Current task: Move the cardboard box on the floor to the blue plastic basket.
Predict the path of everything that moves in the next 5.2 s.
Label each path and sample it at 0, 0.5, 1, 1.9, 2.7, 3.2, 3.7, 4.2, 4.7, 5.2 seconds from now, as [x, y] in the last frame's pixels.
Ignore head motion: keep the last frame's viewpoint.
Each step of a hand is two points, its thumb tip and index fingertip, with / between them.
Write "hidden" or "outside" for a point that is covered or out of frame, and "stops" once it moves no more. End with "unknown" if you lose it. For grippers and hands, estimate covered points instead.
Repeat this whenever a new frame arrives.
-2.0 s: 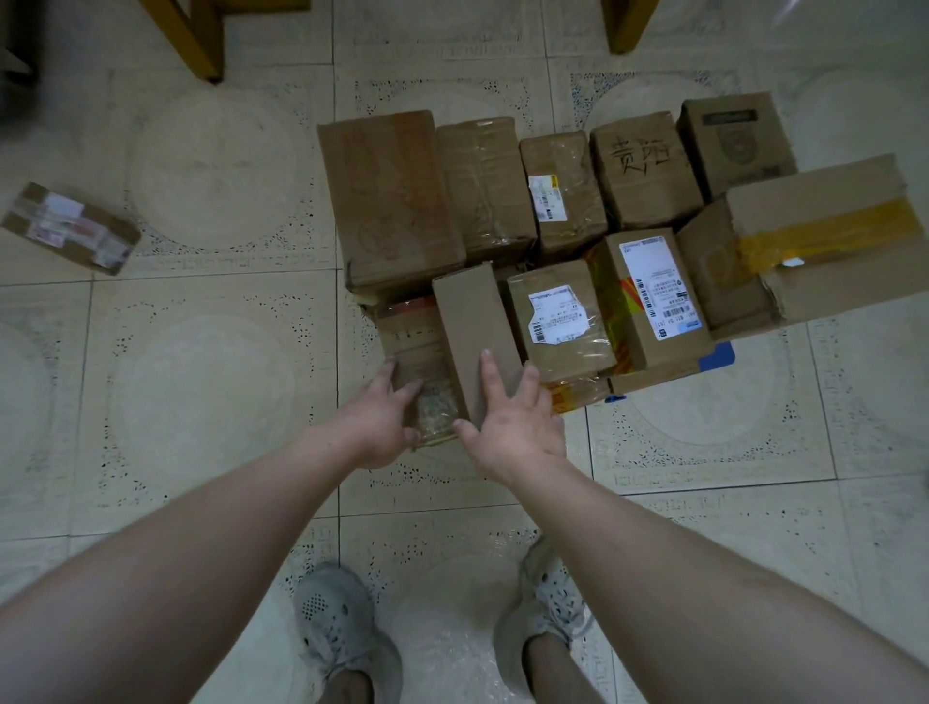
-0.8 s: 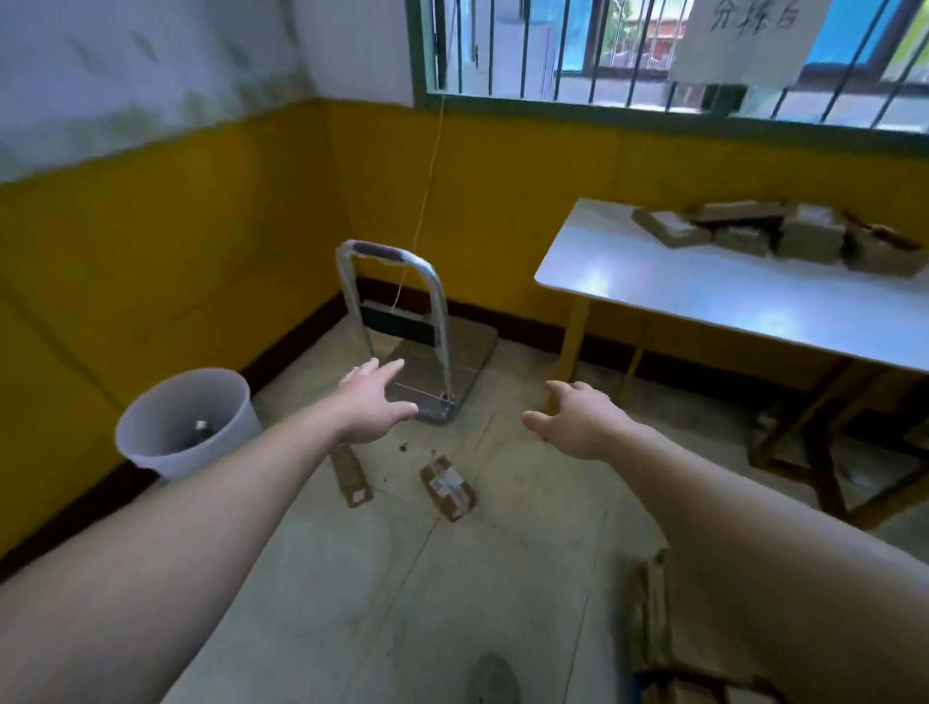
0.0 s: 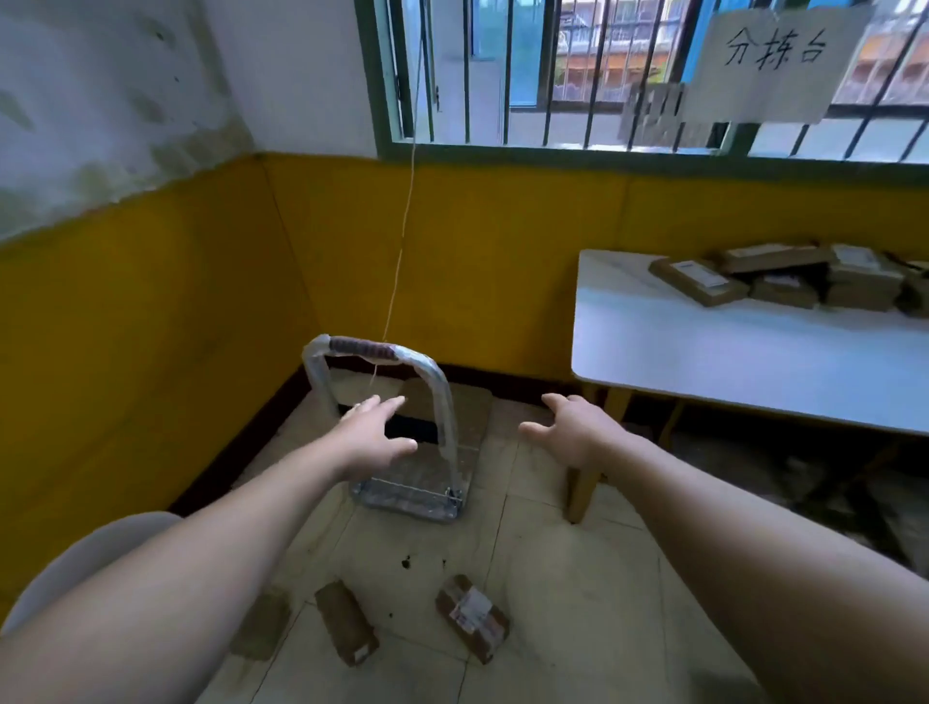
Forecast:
flat cardboard box with white label and red-printed tape: [473, 617] [473, 617] [470, 616] [462, 498] [833, 597] hidden hidden outside outside outside
left hand: [414, 440]/[400, 393] [409, 507]/[405, 484] [453, 592]/[445, 577] [420, 473]/[406, 474] [740, 563]/[672, 501] unknown
right hand: [516, 419]/[544, 389] [478, 527]/[505, 515] [476, 616]/[498, 622] [486, 485]/[498, 478] outside unknown

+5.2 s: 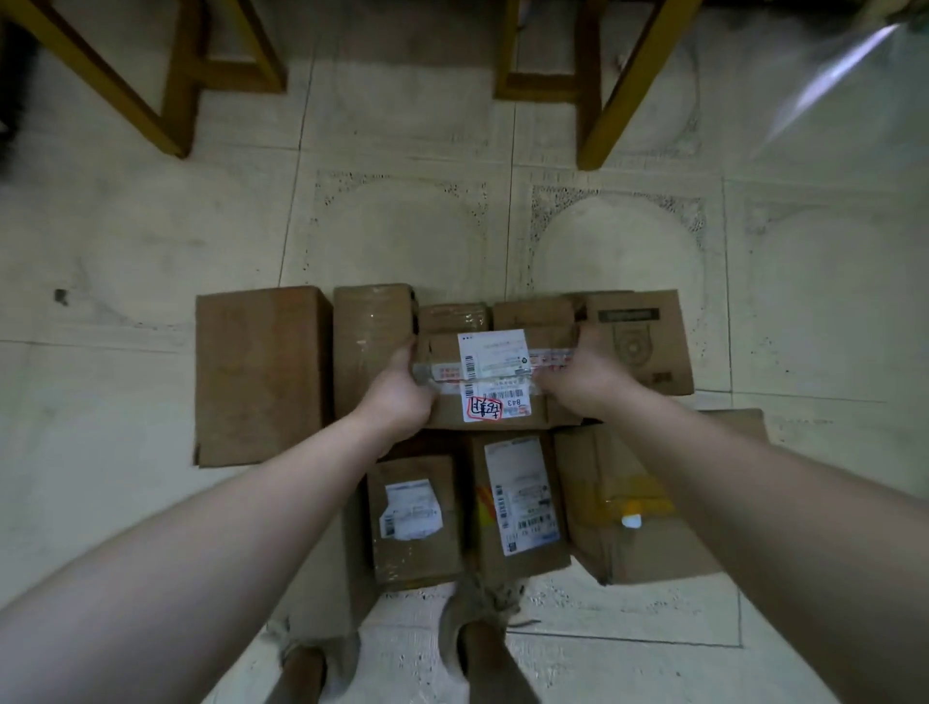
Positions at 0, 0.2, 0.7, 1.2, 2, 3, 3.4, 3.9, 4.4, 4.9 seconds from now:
flat cardboard box with white label and red-printed tape: [493, 377] [484, 381] [462, 391] stops
left hand: [436, 374]/[415, 336] [435, 399]/[413, 347] [374, 394]/[344, 316] unknown
right hand: [536, 372]/[571, 336] [524, 370]/[548, 340] [496, 366]/[543, 303] unknown

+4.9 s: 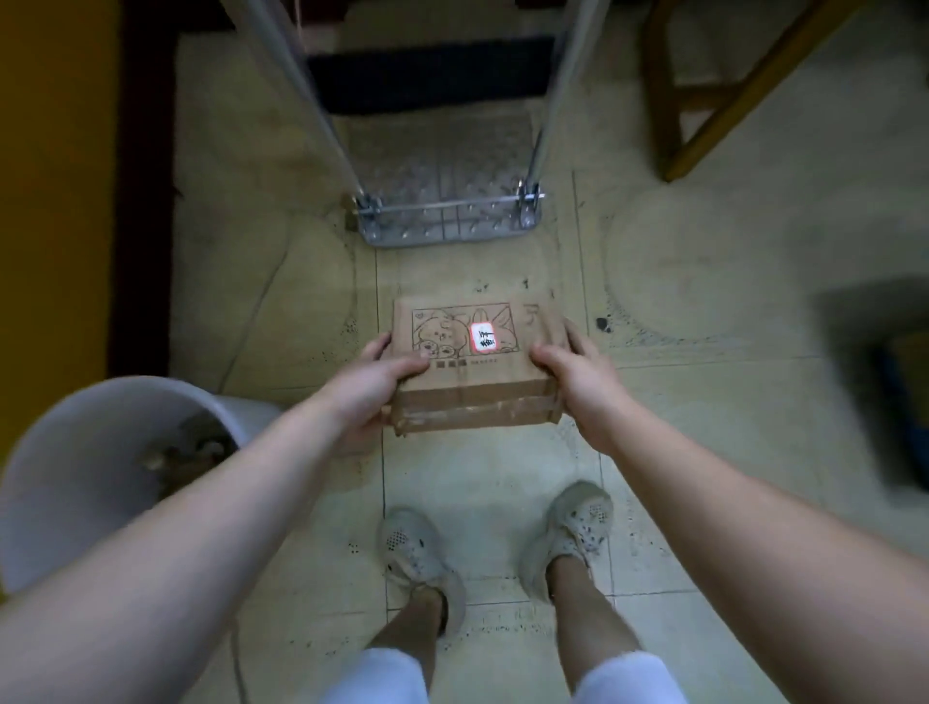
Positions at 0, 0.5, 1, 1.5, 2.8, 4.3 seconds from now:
cardboard box with cartoon print and red-bordered sticker: [476, 363] hidden hidden hidden hidden outside

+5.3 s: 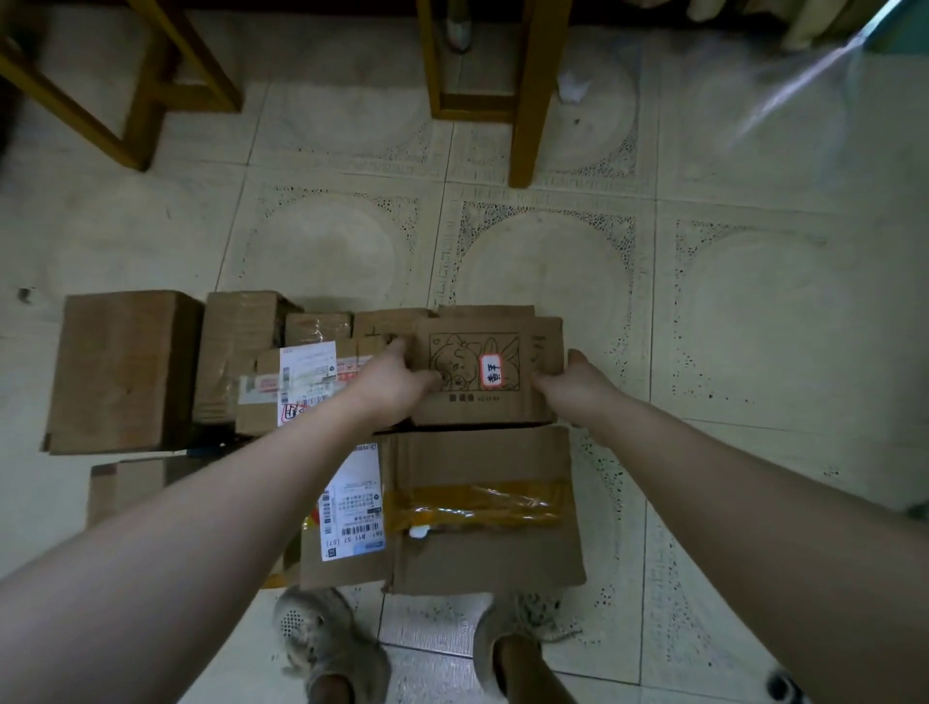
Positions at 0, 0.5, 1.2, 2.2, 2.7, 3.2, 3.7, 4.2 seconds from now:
cardboard box with cartoon print and red-bordered sticker: [486, 369] [451, 379] stops
left hand: [439, 370]/[420, 341] outside unknown
right hand: [533, 367]/[556, 353] [316, 455]/[420, 367] unknown

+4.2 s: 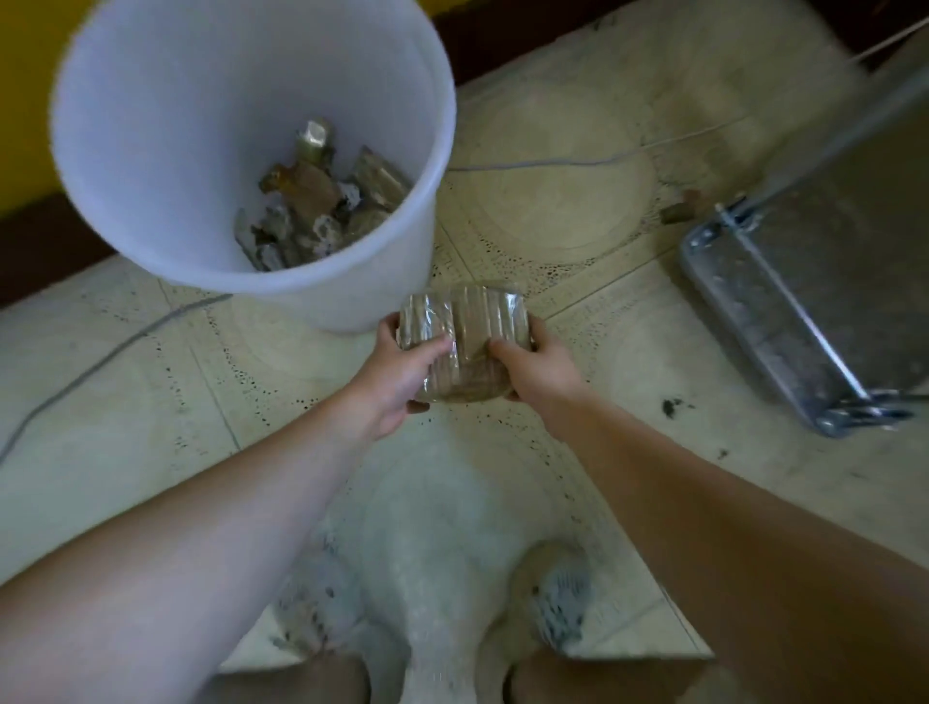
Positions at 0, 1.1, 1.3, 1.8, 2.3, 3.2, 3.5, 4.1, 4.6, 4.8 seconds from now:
small cardboard box wrapped in shiny clear tape: [464, 343] hidden hidden hidden hidden hidden hidden hidden hidden outside

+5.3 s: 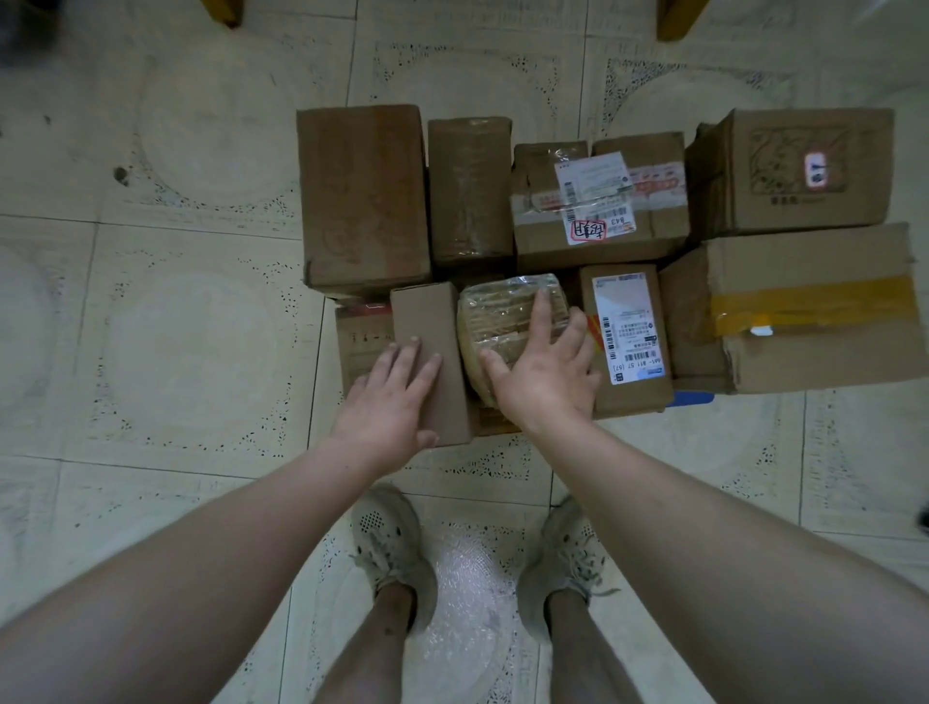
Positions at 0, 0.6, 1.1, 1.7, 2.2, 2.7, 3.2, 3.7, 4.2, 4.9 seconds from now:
small cardboard box wrapped in shiny clear tape: [511, 332] [520, 349] stops
left hand: [440, 433]/[433, 342] [384, 461]/[360, 369] [383, 431]/[381, 368] [479, 428]/[473, 332] [491, 412]/[487, 328] [645, 399]/[665, 324] [614, 401]/[646, 338] [633, 308]/[634, 235] [617, 249]/[645, 135] [597, 188]/[560, 114]
right hand: [483, 345]/[552, 280] [435, 455]/[421, 357] [441, 426]/[419, 361] [517, 407]/[516, 312] [561, 420]/[564, 327] [740, 404]/[771, 304] [742, 390]/[760, 321] [799, 343]/[796, 246] [761, 196]/[802, 119] [707, 195]/[730, 110]

